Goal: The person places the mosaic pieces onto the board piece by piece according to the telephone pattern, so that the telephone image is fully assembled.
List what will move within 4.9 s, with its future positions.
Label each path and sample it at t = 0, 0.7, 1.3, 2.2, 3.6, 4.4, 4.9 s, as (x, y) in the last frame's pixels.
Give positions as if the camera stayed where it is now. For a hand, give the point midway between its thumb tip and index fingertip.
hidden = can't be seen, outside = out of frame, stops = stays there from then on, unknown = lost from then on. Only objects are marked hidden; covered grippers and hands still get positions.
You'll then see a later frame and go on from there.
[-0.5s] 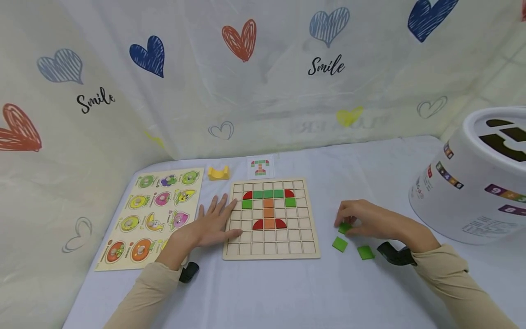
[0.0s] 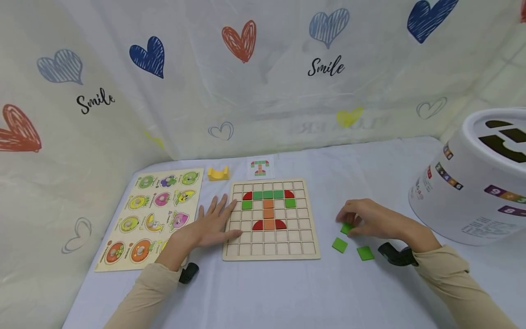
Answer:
green square tile: (347, 228) (334, 224) (265, 230) (257, 237) stops
right hand: (351, 234) (341, 227) (271, 232) (260, 237) (281, 242) (341, 252) (345, 253)

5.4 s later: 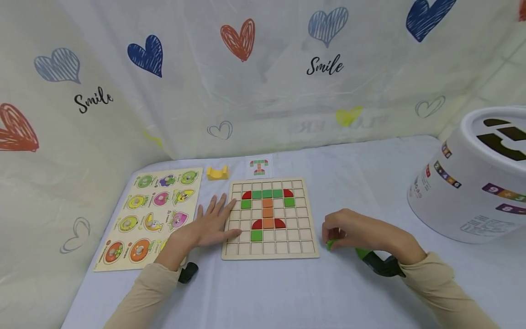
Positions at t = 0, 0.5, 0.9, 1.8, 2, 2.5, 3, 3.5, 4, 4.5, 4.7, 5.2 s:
green square tile: (330, 244) (275, 244) (269, 234) stops
green square tile: (362, 253) (362, 253) (362, 253) (362, 253) (362, 253) (362, 253) (363, 252) (364, 252) (364, 252) (336, 245) (310, 238) (283, 234)
right hand: (335, 250) (281, 245) (272, 233) (273, 236) (273, 236) (273, 236) (296, 241) (355, 256) (368, 260) (342, 251) (319, 243) (289, 235)

